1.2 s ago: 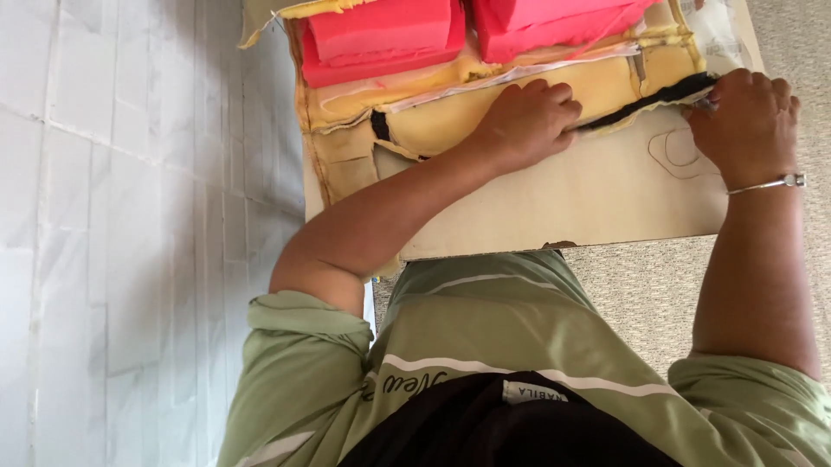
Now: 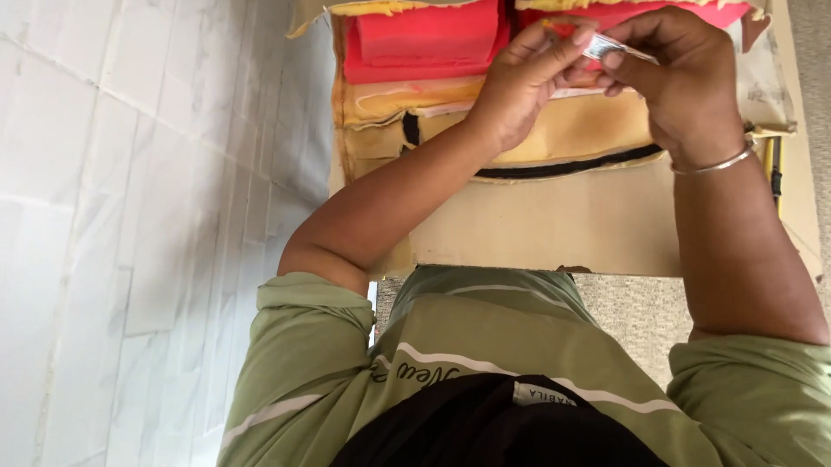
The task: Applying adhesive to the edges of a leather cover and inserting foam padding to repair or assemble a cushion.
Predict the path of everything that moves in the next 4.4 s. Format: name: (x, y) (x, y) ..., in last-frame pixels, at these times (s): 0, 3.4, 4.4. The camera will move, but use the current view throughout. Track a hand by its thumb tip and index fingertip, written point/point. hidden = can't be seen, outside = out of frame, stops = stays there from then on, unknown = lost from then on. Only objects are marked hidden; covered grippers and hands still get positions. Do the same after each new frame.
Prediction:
small glue tube with red nozzle: (605, 48) outside outside
tan leather cushion cover with yellow lining: (552, 110) (528, 104) (535, 109)
left hand: (585, 46)/(589, 33) outside outside
right hand: (603, 57)/(612, 38) outside (588, 26)/outside

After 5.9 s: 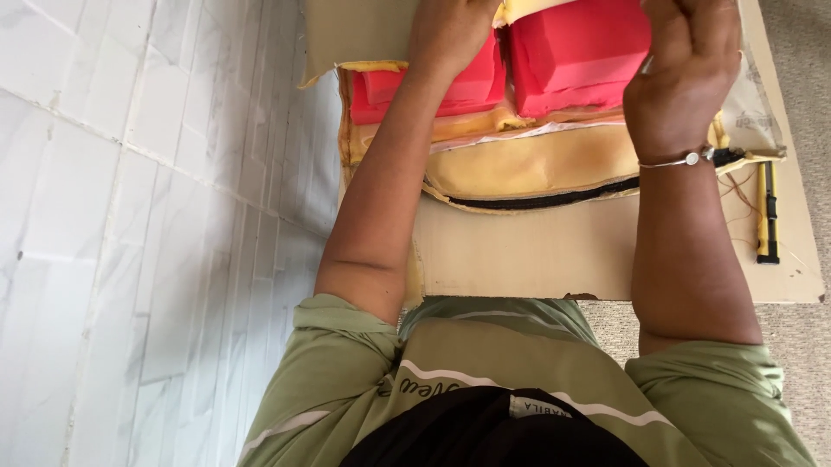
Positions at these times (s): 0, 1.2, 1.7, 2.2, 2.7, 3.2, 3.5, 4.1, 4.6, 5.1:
right hand: (675, 61)/outside (540, 142)/(545, 120) (556, 54)/(537, 50) (595, 55)/(593, 22) (567, 70)/(568, 53) (533, 85)/(546, 27) (531, 94)/(544, 27) (552, 80)/(562, 35) (598, 61)/(590, 37) (669, 46)/(640, 17)

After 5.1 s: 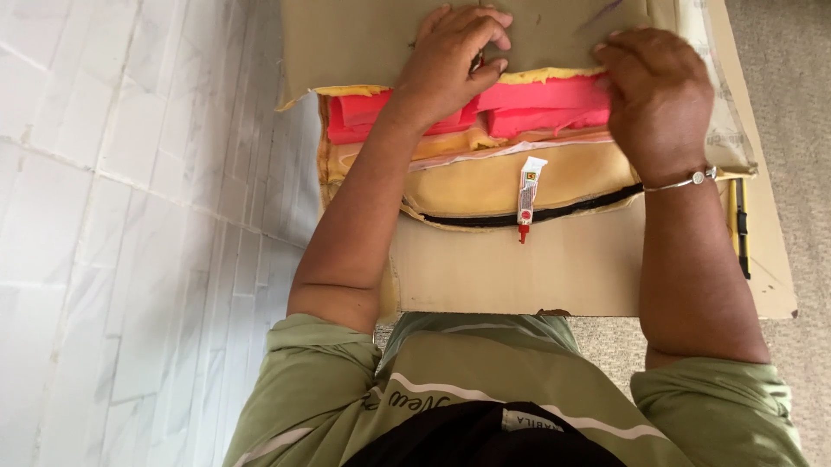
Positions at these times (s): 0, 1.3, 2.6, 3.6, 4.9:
left hand: (500, 65)/(497, 52) (512, 76)/(506, 64) (509, 70)/(503, 21) unknown
right hand: (631, 74)/(601, 47) (549, 109)/(540, 64) (539, 112)/(545, 65) (472, 78)/(495, 15) (521, 86)/(552, 31)

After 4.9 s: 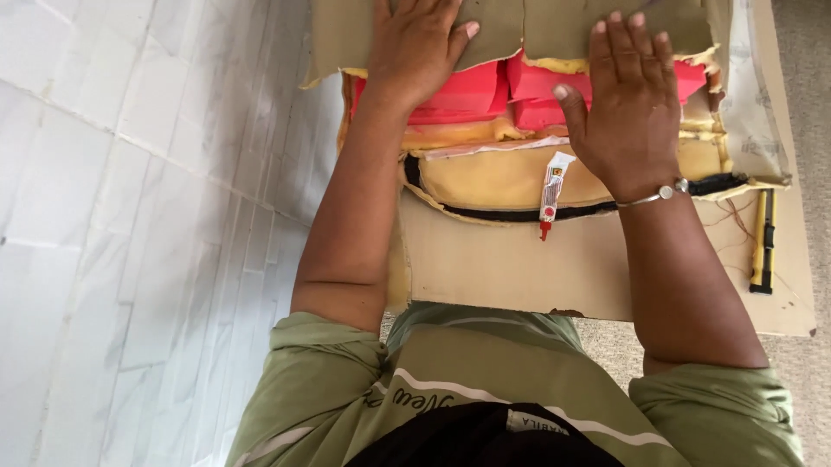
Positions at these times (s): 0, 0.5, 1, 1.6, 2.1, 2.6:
left hand: (473, 22)/outside (472, 21)/outside (475, 21)/(473, 0) (522, 87)/(548, 9) (457, 102)/(474, 15) (452, 108)/(462, 18)
right hand: (560, 82)/(598, 26) (577, 80)/(614, 20) (601, 84)/(641, 16) (614, 76)/(651, 2) (532, 106)/(530, 82) (500, 44)/(468, 14)

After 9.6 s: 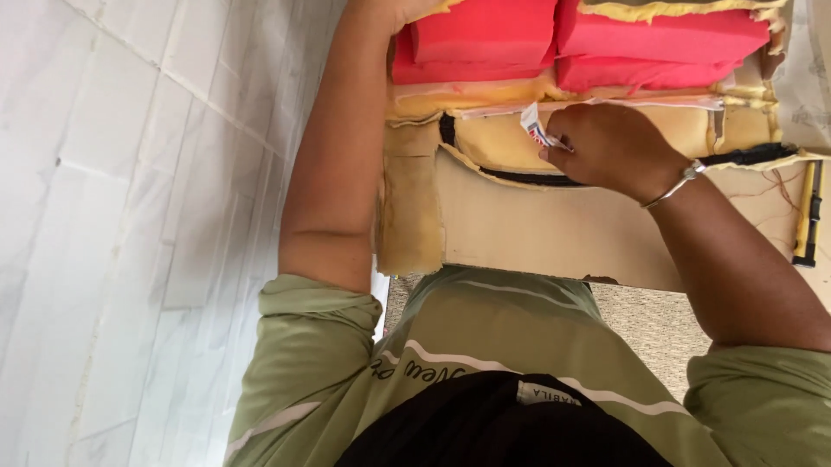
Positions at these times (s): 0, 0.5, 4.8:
small glue tube with red nozzle: (543, 135) (533, 182) (722, 217)
right hand: (544, 151)/(567, 150) (581, 39)/(564, 19) (733, 220)/(703, 185)

